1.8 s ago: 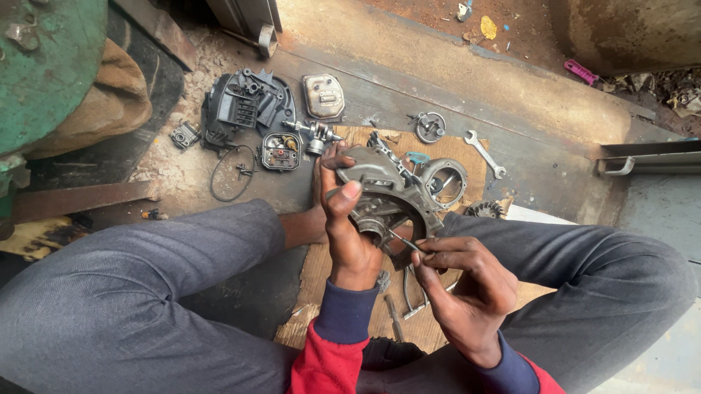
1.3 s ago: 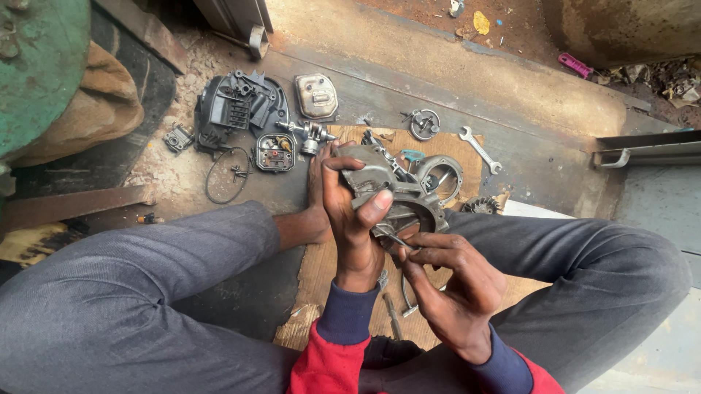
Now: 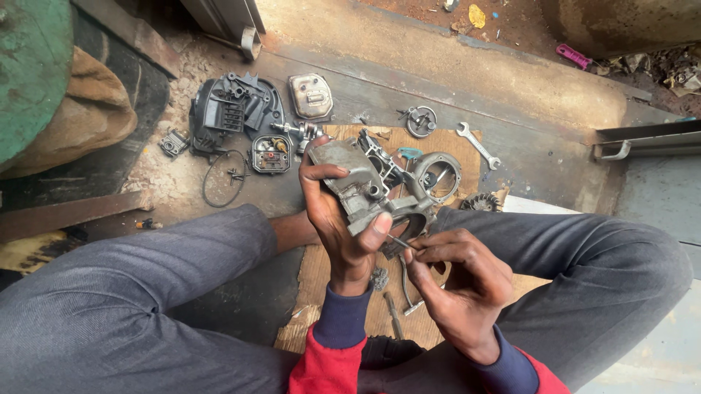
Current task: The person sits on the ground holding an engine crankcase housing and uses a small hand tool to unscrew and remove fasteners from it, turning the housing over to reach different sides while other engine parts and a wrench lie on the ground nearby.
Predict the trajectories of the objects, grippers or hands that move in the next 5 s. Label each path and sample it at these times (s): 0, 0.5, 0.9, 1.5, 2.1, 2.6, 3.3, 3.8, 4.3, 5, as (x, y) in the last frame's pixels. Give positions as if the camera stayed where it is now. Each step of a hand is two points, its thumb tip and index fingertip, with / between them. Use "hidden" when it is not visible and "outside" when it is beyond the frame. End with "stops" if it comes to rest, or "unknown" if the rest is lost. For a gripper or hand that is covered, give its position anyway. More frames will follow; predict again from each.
small thin metal hand tool: (403, 244) (396, 252) (401, 245) (404, 238) (407, 237) (405, 243) (410, 244) (397, 241) (395, 235) (395, 231)
left hand: (382, 217)/(340, 170) (382, 221)/(337, 175) (380, 222)/(335, 169) (372, 212)/(336, 167) (371, 212)/(339, 166) (383, 224)/(348, 169) (367, 216)/(340, 162) (329, 198)/(336, 163) (336, 192)/(336, 160) (351, 183)/(345, 169)
right hand: (407, 254)/(425, 257) (402, 260)/(417, 262) (405, 254)/(423, 259) (410, 247)/(429, 253) (416, 248)/(432, 251) (412, 255)/(429, 256) (425, 261)/(445, 256) (403, 254)/(416, 254) (401, 253)/(406, 248) (404, 251)/(409, 247)

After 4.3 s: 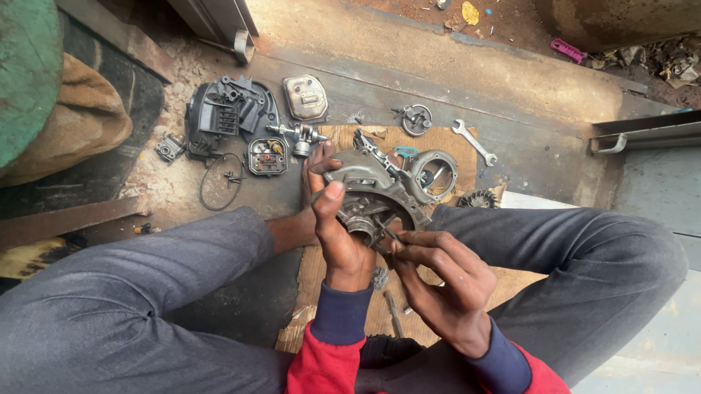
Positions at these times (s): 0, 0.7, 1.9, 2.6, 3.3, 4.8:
small thin metal hand tool: (391, 234) (391, 230) (389, 230) (389, 230) (397, 217) (400, 219)
left hand: (331, 192)/(331, 161) (346, 183)/(340, 169) (341, 183)/(332, 159) (340, 184)/(338, 166) (334, 182)/(327, 151) (364, 181)/(342, 172)
right hand: (398, 252)/(403, 247) (401, 249)/(405, 246) (400, 247)/(406, 243) (399, 248)/(409, 243) (396, 233)/(407, 231) (407, 228)/(415, 220)

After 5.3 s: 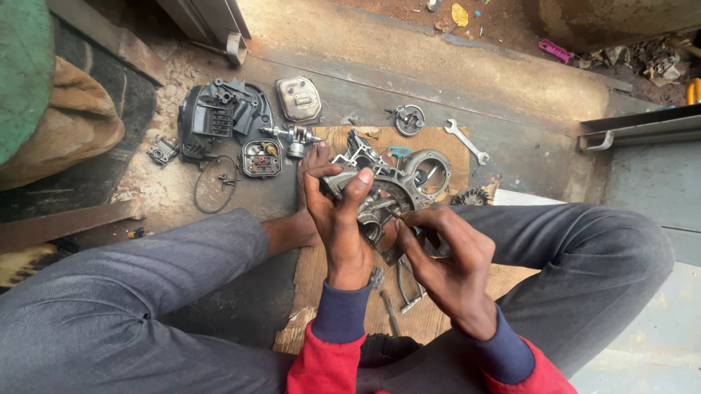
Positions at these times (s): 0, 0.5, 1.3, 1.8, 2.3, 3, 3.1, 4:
grey metal crankcase housing: (376, 204) (374, 202) (360, 193) stops
small thin metal hand tool: (395, 217) (405, 219) (395, 230) (400, 233) (402, 234) (399, 233) (396, 236) (406, 240)
left hand: (363, 178)/(337, 168) (386, 185)/(344, 166) (377, 205)/(328, 163) (378, 217)/(335, 170) (389, 223)/(343, 164) (379, 215)/(336, 164) (378, 216)/(334, 162) (357, 205)/(319, 157)
right hand: (404, 225)/(413, 216) (410, 226)/(419, 216) (402, 239)/(416, 231) (403, 240)/(421, 235) (405, 237)/(435, 229) (402, 240)/(430, 234) (398, 241)/(425, 226) (421, 243)/(442, 221)

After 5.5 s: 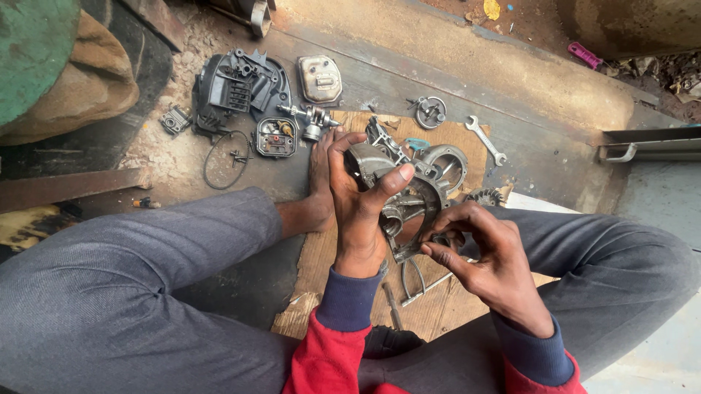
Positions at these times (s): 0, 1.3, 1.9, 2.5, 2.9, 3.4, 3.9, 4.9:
small thin metal hand tool: (422, 244) (421, 239) (422, 241) (422, 242) (418, 239) (417, 237) (415, 231) (413, 237)
left hand: (403, 174)/(365, 136) (395, 172)/(356, 136) (396, 172)/(357, 136) (395, 171)/(357, 136) (393, 171)/(355, 137) (389, 167)/(355, 136) (382, 167)/(354, 139) (381, 166)/(355, 140)

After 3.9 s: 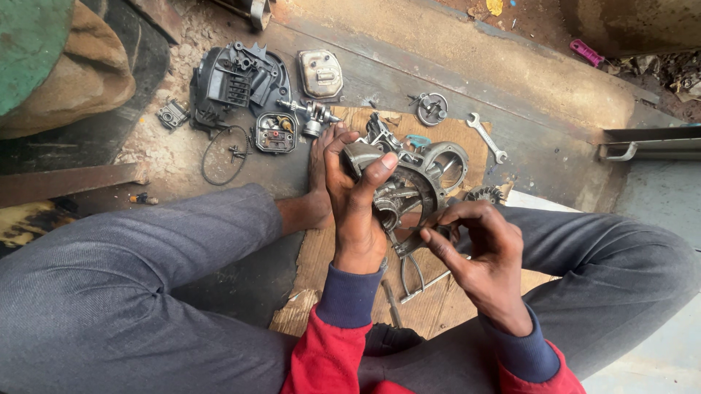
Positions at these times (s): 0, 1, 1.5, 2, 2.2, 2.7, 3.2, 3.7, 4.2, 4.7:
left hand: (384, 165)/(356, 135) (383, 164)/(356, 136) (381, 166)/(356, 136) (381, 165)/(355, 135) (380, 165)/(356, 137) (382, 166)/(357, 138) (357, 171)/(354, 131) (348, 176)/(348, 132) stops
right hand: (424, 235)/(445, 222) (421, 241)/(439, 229) (429, 232)/(447, 222) (428, 229)/(445, 221) (430, 231)/(446, 225) (423, 234)/(440, 230) (439, 236)/(457, 235) (420, 242)/(432, 244) (417, 247)/(426, 248) (411, 250)/(419, 245)

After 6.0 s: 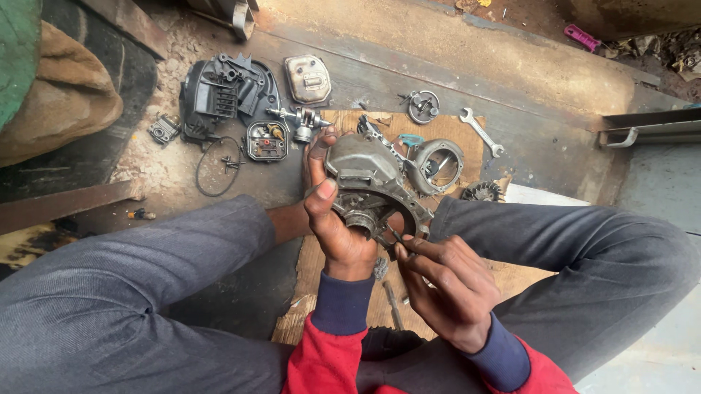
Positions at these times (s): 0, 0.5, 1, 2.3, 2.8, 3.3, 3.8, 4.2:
grey metal crankcase housing: (373, 193) (372, 190) (332, 185) (338, 186) (338, 186) (336, 188) (366, 193) (391, 215)
small thin metal hand tool: (395, 236) (405, 229) (448, 202) hidden hidden (395, 257) (452, 227) (459, 238)
left hand: (324, 188)/(330, 140) (342, 189)/(327, 137) (282, 173)/(277, 139) (280, 180)/(281, 136) (281, 178)/(280, 136) (275, 173)/(278, 134) (287, 154)/(349, 124) (290, 171)/(402, 144)
right hand: (398, 252)/(410, 255) (415, 244)/(440, 240) (460, 211)/(482, 210) (367, 270)/(367, 270) (385, 271)/(360, 255) (404, 272)/(396, 258) (470, 242)/(473, 226) (467, 250)/(482, 240)

